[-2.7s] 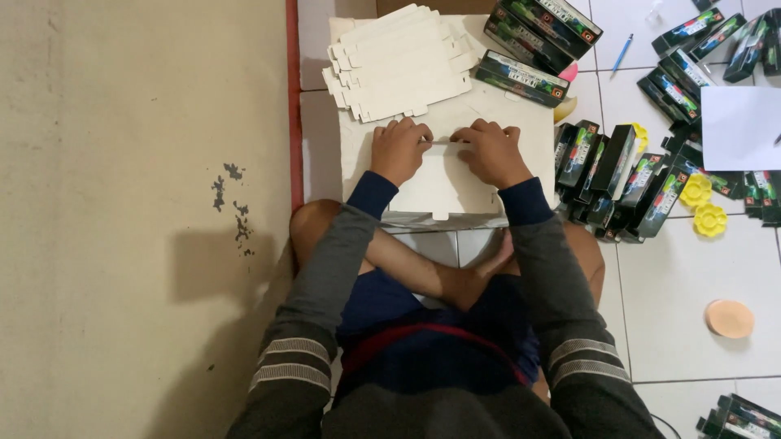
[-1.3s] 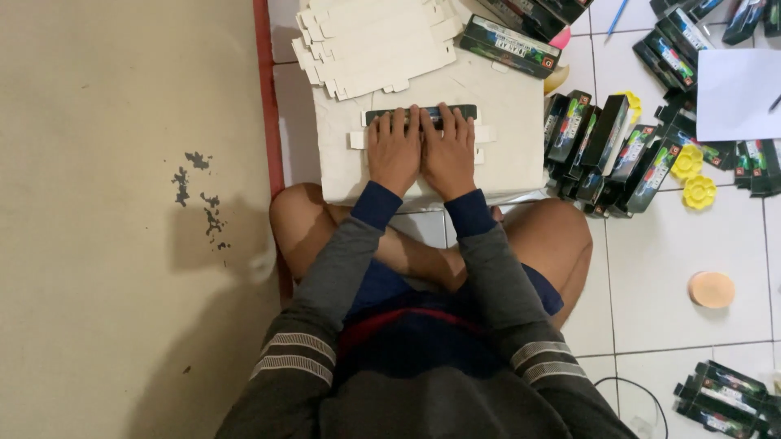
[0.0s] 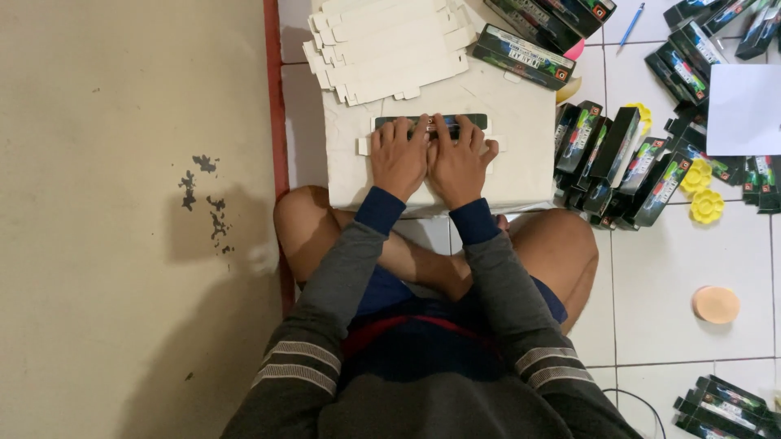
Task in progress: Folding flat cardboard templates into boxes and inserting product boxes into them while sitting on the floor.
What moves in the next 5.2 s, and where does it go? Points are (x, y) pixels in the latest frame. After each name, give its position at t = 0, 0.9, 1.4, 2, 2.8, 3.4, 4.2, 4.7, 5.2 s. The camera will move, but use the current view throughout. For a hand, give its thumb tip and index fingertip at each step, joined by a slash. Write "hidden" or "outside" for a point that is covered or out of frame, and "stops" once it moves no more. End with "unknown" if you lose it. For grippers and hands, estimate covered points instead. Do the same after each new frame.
right hand: (434, 139)/(436, 115) (433, 140)/(447, 113) (435, 142)/(451, 117) (435, 140)/(442, 118) (434, 127)/(445, 109) (433, 122)/(443, 109) (438, 122)/(441, 107) (438, 127)/(443, 117) (439, 127)/(441, 117)

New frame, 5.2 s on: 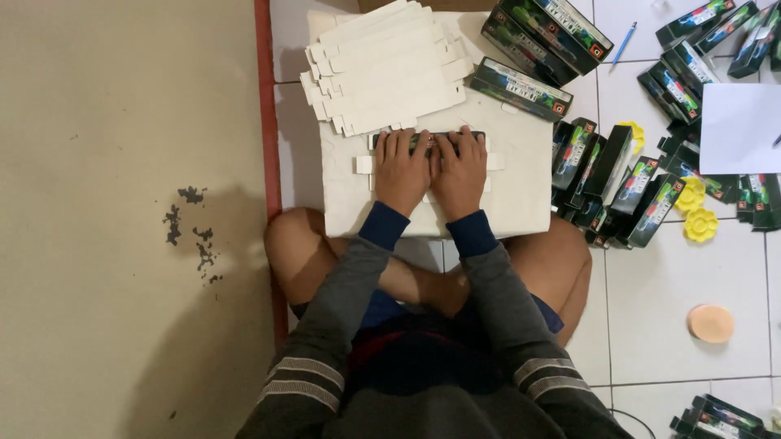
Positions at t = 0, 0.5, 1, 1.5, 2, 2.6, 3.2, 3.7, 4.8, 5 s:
cardboard box template, white inside with black printed outside: (430, 167) (428, 166) (431, 164) (430, 166) (430, 166) (436, 165) (431, 179) (427, 179) (437, 152) (430, 183)
left hand: (421, 151)/(429, 130) (428, 148)/(428, 132) (428, 148)/(429, 133) (424, 147)/(424, 130) (426, 148)/(423, 131) (426, 163)/(422, 139) (418, 150)/(421, 157) (402, 156)/(412, 135) (376, 149)/(346, 136) (409, 168)/(406, 129)
right hand: (434, 147)/(436, 137) (433, 150)/(435, 135) (435, 144)/(440, 129) (436, 143)/(449, 129) (436, 144)/(452, 128) (451, 155)/(454, 131) (458, 148)/(454, 153) (470, 152)/(464, 144) (477, 158)/(481, 137) (470, 168)/(462, 152)

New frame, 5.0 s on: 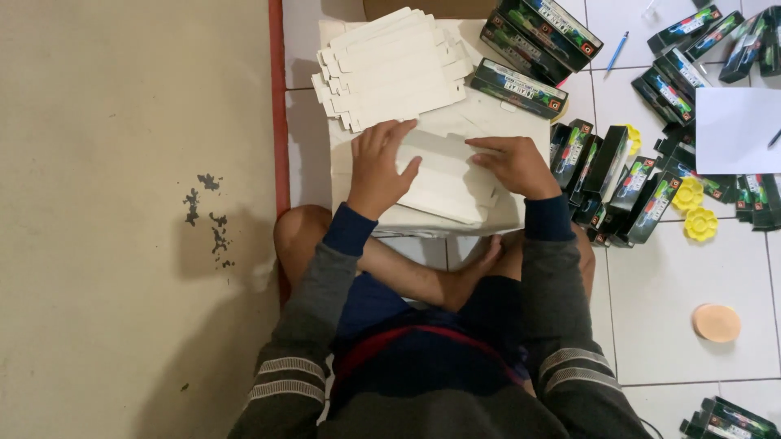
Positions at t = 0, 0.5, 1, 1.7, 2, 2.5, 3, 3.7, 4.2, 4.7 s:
cardboard box template, white inside with black printed outside: (439, 174) (439, 176) (442, 162) stops
left hand: (418, 160)/(416, 121) (411, 149)/(423, 147) (433, 162)/(426, 133) (432, 168)/(437, 136) (435, 164)/(437, 133) (436, 156)/(439, 135) (435, 143)/(440, 130) (447, 150)/(442, 131) (446, 147)/(434, 129) (444, 149)/(434, 134)
right hand: (478, 160)/(470, 145) (467, 146)/(455, 146) (453, 162)/(446, 138) (444, 168)/(444, 135) (441, 157)/(445, 132) (443, 149)/(446, 132) (436, 151)/(447, 127) (442, 150)/(447, 129) (440, 147)/(453, 128) (440, 149)/(456, 131)

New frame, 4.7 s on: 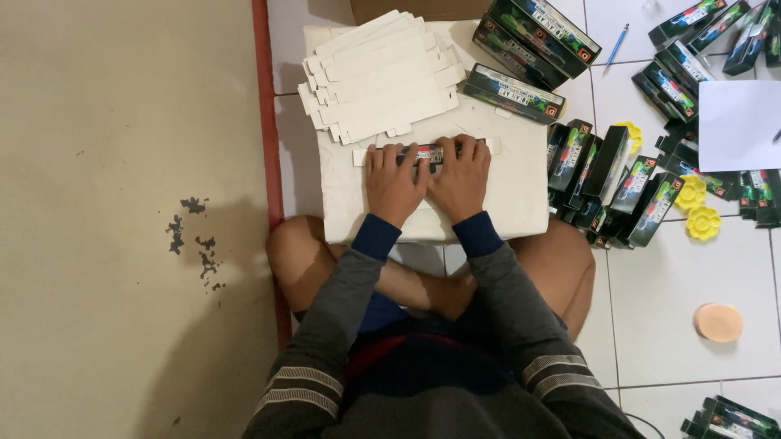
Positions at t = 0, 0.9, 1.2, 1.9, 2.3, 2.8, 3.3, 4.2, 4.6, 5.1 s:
left hand: (427, 162)/(417, 146) (427, 168)/(414, 151) (421, 162)/(418, 147) (423, 161)/(424, 143) (420, 162)/(429, 145) (417, 163)/(424, 143) (421, 162)/(412, 146) (420, 169)/(415, 148) (420, 167)/(425, 147) (426, 170)/(433, 148)
right hand: (424, 161)/(439, 142) (431, 163)/(443, 146) (432, 161)/(442, 143) (434, 153)/(450, 140) (441, 148)/(458, 142) (436, 152)/(440, 146) (429, 160)/(427, 149) (431, 160)/(434, 147) (435, 157)/(444, 147) (449, 151)/(457, 146)

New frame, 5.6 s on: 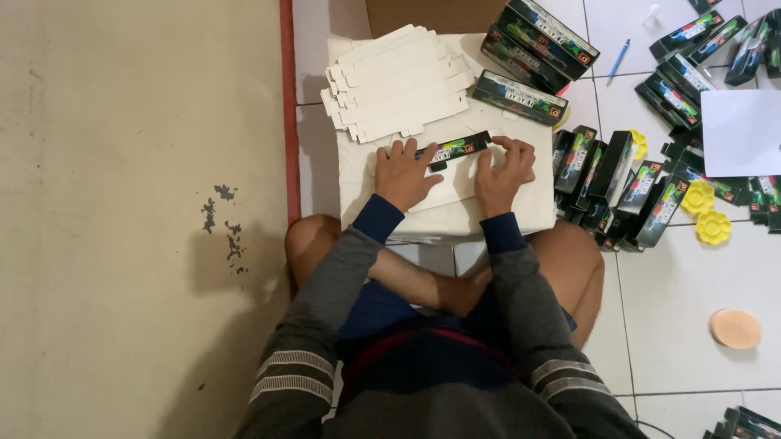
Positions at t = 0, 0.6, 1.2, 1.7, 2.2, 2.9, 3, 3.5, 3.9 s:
cardboard box template, white inside with black printed outside: (443, 171) (430, 189) (437, 189) (434, 195) (434, 182) stops
left hand: (440, 176)/(433, 148) (419, 156)/(425, 158) (407, 168)/(414, 171) (418, 165)/(422, 154) (426, 186)/(432, 166) (435, 194)/(437, 178) stops
right hand: (484, 150)/(492, 141) (460, 181)/(456, 152) (470, 173)/(459, 167) (447, 166)/(450, 153) (432, 189)/(439, 170) (442, 192)/(445, 178) stops

